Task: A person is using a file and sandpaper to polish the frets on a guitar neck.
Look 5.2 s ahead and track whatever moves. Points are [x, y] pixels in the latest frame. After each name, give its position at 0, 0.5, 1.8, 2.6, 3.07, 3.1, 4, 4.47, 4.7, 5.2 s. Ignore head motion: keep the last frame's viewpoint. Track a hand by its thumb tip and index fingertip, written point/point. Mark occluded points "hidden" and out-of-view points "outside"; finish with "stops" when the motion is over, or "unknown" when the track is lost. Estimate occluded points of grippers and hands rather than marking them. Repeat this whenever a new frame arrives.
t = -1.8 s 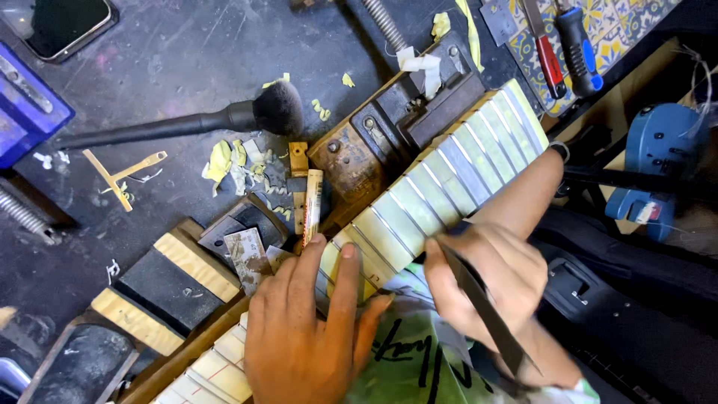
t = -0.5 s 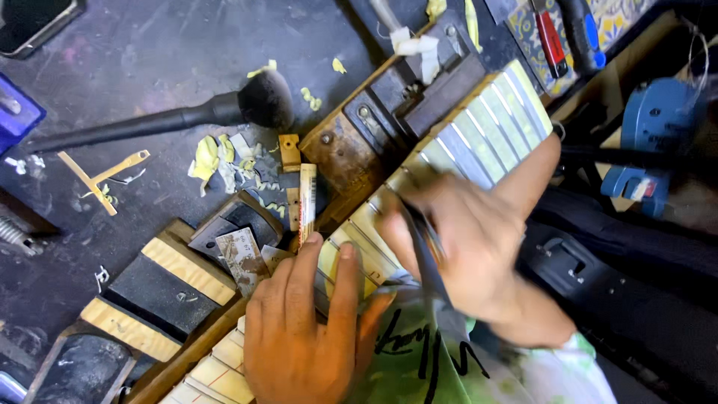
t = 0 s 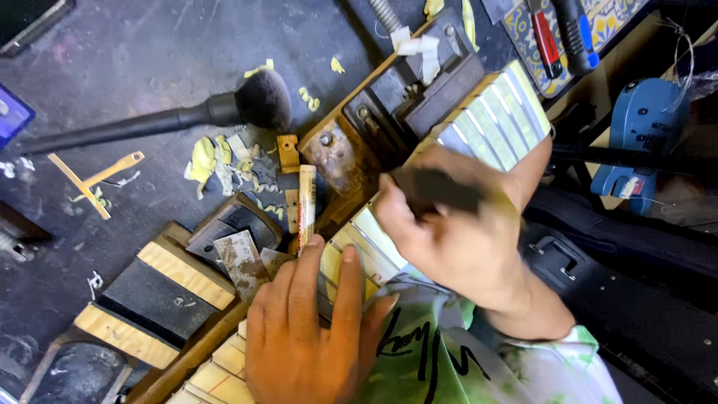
dark flat file wrapped with sandpaper: [435, 190] [502, 256] [535, 285] [516, 314] [523, 297] [502, 288] [452, 255] [406, 255] [516, 305] [511, 303]
left hand: [393, 301]/[352, 254] [393, 303]/[353, 252] [401, 298]/[358, 252] [403, 296]/[361, 251] [403, 293]/[362, 251] [403, 294]/[362, 251] [398, 285]/[366, 240] [401, 285]/[366, 245] [403, 287]/[374, 233] [394, 283]/[368, 232]
right hand: [386, 179]/[407, 205] [417, 206]/[435, 228] [453, 235]/[457, 244] [460, 243]/[459, 243] [447, 229]/[452, 229] [446, 228]/[450, 228] [437, 227]/[439, 215] [432, 219]/[426, 212] [466, 247]/[467, 249] [454, 241]/[457, 240]

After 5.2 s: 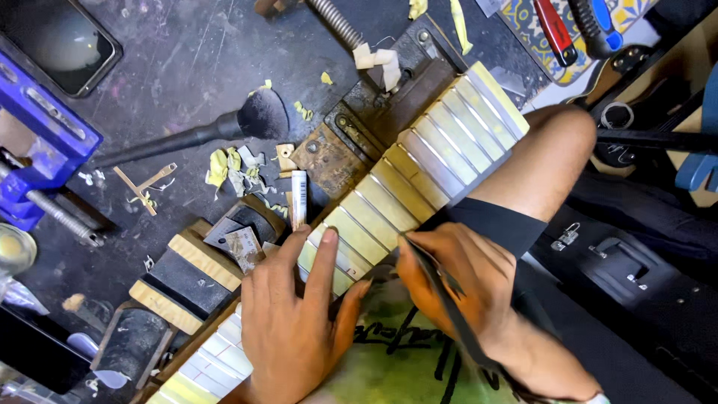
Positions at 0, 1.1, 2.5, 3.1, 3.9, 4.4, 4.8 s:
dark flat file wrapped with sandpaper: [451, 306] [479, 319] [312, 273] [366, 302] [399, 307] [499, 278] [477, 297]
left hand: [364, 281]/[329, 233] [366, 280]/[333, 236] [366, 283]/[331, 234] [335, 264]/[331, 231] [369, 278]/[335, 234] stops
right hand: [399, 244]/[406, 243] [425, 247]/[431, 243] [373, 226]/[373, 213] [403, 236]/[396, 228] [429, 261]/[424, 258] [419, 242]/[422, 248] [410, 239]/[418, 241]

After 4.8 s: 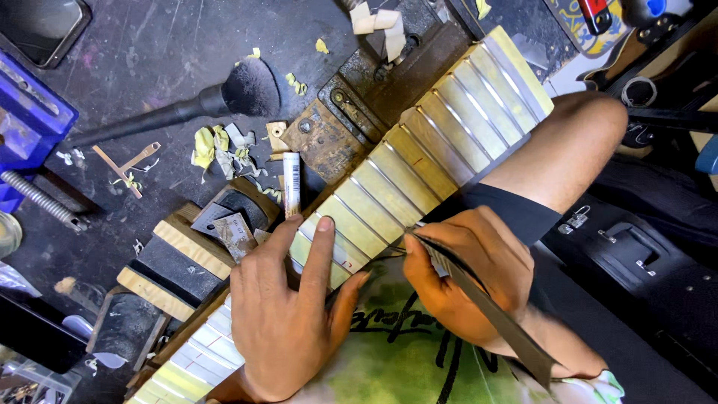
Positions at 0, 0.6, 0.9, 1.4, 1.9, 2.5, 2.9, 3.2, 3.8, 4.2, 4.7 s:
dark flat file wrapped with sandpaper: [480, 297] [430, 273] [478, 295] [481, 291] [482, 298] [350, 215] [417, 257] [486, 293] [487, 304] [472, 284] [442, 281]
right hand: [408, 231]/[417, 233] [387, 215]/[393, 210] [411, 226]/[419, 226] [409, 231]/[419, 225] [409, 225]/[413, 224] [377, 193]/[371, 182] [384, 210]/[386, 204] [423, 244]/[430, 246] [418, 243]/[418, 239] [404, 229]/[406, 229] [388, 235]/[401, 224]

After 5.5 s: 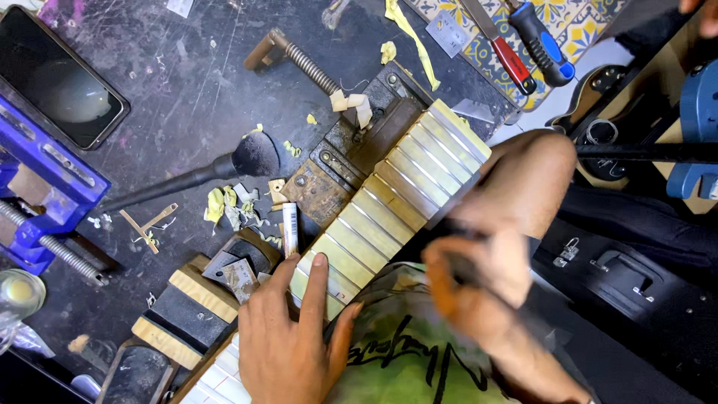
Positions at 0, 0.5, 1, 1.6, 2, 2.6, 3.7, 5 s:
dark flat file wrapped with sandpaper: [494, 292] [560, 242] [564, 277] [480, 310] [476, 314] [349, 225] [397, 328] [394, 317]
right hand: [440, 246]/[432, 247] [508, 210]/[506, 213] [501, 227]/[498, 221] [396, 268]/[402, 264] [391, 269]/[398, 268] [329, 210]/[348, 225] [366, 252]/[371, 265] [355, 260]/[371, 263]

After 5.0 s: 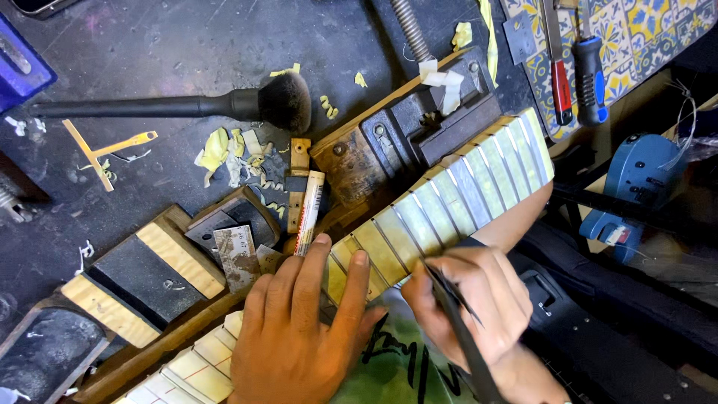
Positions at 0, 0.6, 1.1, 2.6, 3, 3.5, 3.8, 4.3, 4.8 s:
dark flat file wrapped with sandpaper: [461, 334] [406, 226] [491, 287] [423, 310] [418, 321] [455, 345] [397, 284] [436, 307] [467, 334]
right hand: [422, 264]/[431, 269] [388, 200]/[405, 206] [401, 230]/[417, 236] [394, 241]/[410, 235] [401, 246]/[417, 237] [415, 285]/[433, 263] [393, 214]/[411, 223] [402, 235]/[416, 231] [426, 262]/[432, 253]

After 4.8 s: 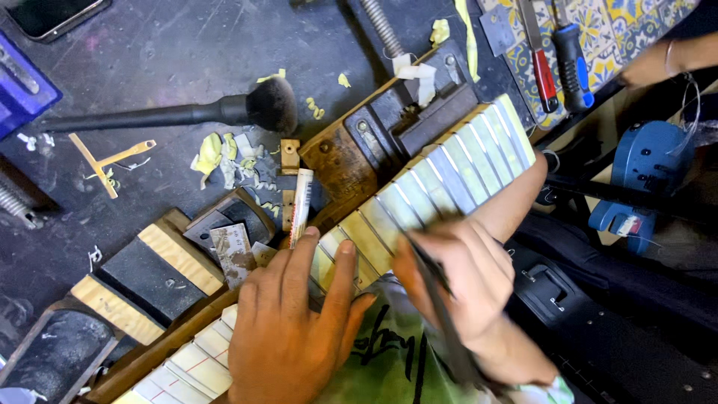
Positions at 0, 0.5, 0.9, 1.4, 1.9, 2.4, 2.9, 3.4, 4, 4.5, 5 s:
dark flat file wrapped with sandpaper: [443, 314] [467, 325] [435, 316] [465, 325] [467, 331] [408, 324] [357, 295] [569, 333] [623, 339] [641, 362] [533, 290]
left hand: [375, 294]/[347, 247] [376, 293]/[347, 246] [373, 291]/[344, 247] [374, 293]/[348, 246] [372, 292]/[350, 247] [371, 294]/[349, 248] [375, 296]/[351, 246] [378, 286]/[355, 244] [391, 286]/[372, 237] [427, 327]/[432, 280] [395, 291]/[356, 242]
right hand: [402, 247]/[409, 239] [412, 251]/[421, 255] [398, 243]/[411, 244] [421, 257]/[426, 262] [424, 257]/[436, 255] [402, 262]/[415, 246] [419, 239]/[400, 230] [489, 263]/[493, 264] [521, 296]/[514, 284] [545, 332]/[532, 317] [453, 269]/[456, 263]

